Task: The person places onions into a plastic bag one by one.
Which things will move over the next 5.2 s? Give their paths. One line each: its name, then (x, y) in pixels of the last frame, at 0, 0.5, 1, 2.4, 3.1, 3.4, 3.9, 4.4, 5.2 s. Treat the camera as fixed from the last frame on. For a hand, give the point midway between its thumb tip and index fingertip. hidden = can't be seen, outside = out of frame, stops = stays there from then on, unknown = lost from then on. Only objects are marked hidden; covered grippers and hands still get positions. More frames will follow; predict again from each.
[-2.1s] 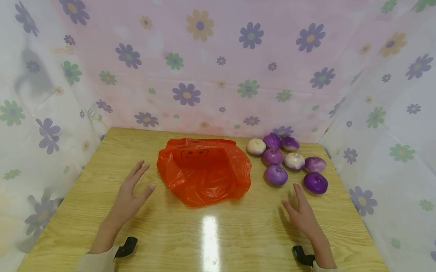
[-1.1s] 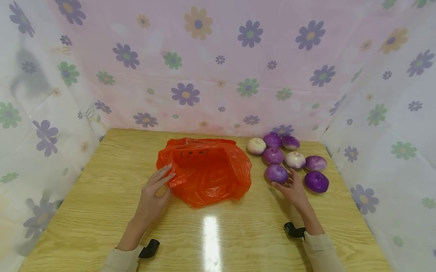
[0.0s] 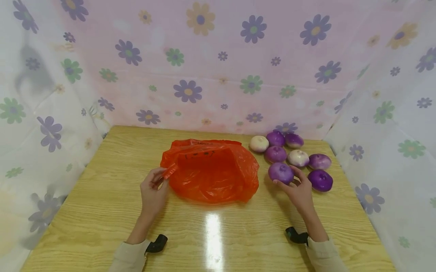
red plastic bag: (210, 171) (210, 171) (211, 171) (211, 172) (213, 170) (214, 170) (216, 172) stops
light purple onion: (281, 173) (280, 175) (278, 181) (227, 202) (211, 186) (208, 182) (206, 176) (207, 173) (210, 172)
left hand: (171, 174) (173, 175) (173, 175) (177, 175) (179, 174) (179, 175) (180, 175) (182, 176) (184, 177)
right hand: (287, 174) (287, 177) (285, 182) (233, 202) (216, 186) (213, 180) (211, 174) (213, 172) (215, 170)

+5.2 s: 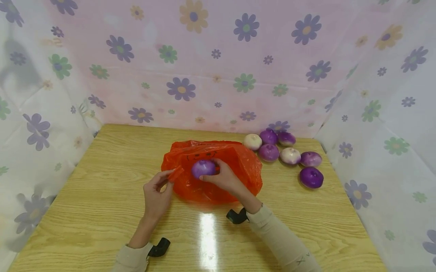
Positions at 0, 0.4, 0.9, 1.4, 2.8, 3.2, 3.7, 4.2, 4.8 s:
light purple onion: (204, 170) (199, 168) (188, 173) stops
dark purple onion: (311, 178) (311, 178) (311, 178) (311, 178) (311, 178) (311, 178) (308, 177) (304, 181) (291, 183)
right hand: (209, 168) (209, 165) (211, 167) (225, 171) (326, 181) (322, 178) (319, 177) (314, 181) (301, 185)

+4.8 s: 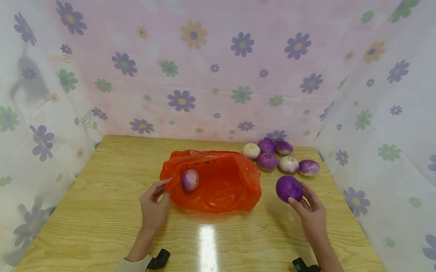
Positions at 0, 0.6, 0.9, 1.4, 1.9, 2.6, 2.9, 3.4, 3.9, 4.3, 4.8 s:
red plastic bag: (211, 181) (211, 181) (212, 181) (212, 180) (211, 181) (211, 181) (211, 180) (210, 176) (209, 174) stops
dark purple onion: (289, 189) (252, 202) (232, 204) (219, 196) (209, 187) (199, 186) (195, 183) (196, 179) (200, 173) (202, 171) (202, 169)
right hand: (300, 192) (263, 200) (242, 203) (228, 194) (216, 184) (205, 182) (203, 181) (203, 177) (207, 171) (208, 169) (208, 166)

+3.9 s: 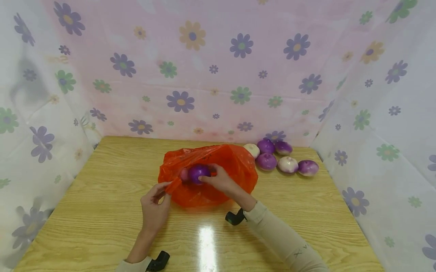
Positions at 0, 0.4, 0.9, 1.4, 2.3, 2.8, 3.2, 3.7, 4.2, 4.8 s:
right hand: (206, 172) (207, 170) (207, 167) (208, 165) (213, 168) (235, 169) (264, 168) (294, 171) (318, 173) (316, 164)

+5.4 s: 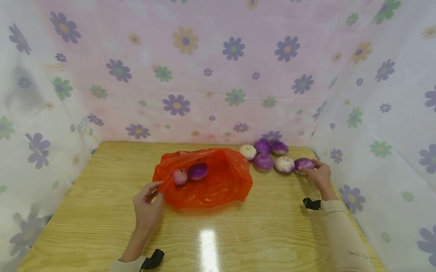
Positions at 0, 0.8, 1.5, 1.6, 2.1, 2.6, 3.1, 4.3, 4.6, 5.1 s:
purple and white onion: (304, 165) (304, 172) (296, 183) (293, 185) (283, 184) (270, 183) (244, 192) (207, 182) (202, 182) (198, 183)
right hand: (311, 164) (312, 172) (305, 184) (302, 185) (293, 185) (278, 185) (252, 191) (215, 179) (209, 179) (203, 180)

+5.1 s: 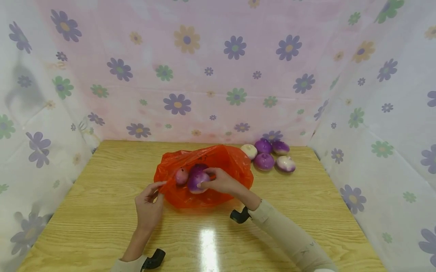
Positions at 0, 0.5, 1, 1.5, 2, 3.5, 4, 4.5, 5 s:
purple and white onion: (199, 182) (198, 182) (200, 174) (201, 171) (198, 173) stops
right hand: (204, 180) (203, 179) (207, 172) (208, 170) (204, 171) (208, 170) (213, 174) (237, 171) (270, 169)

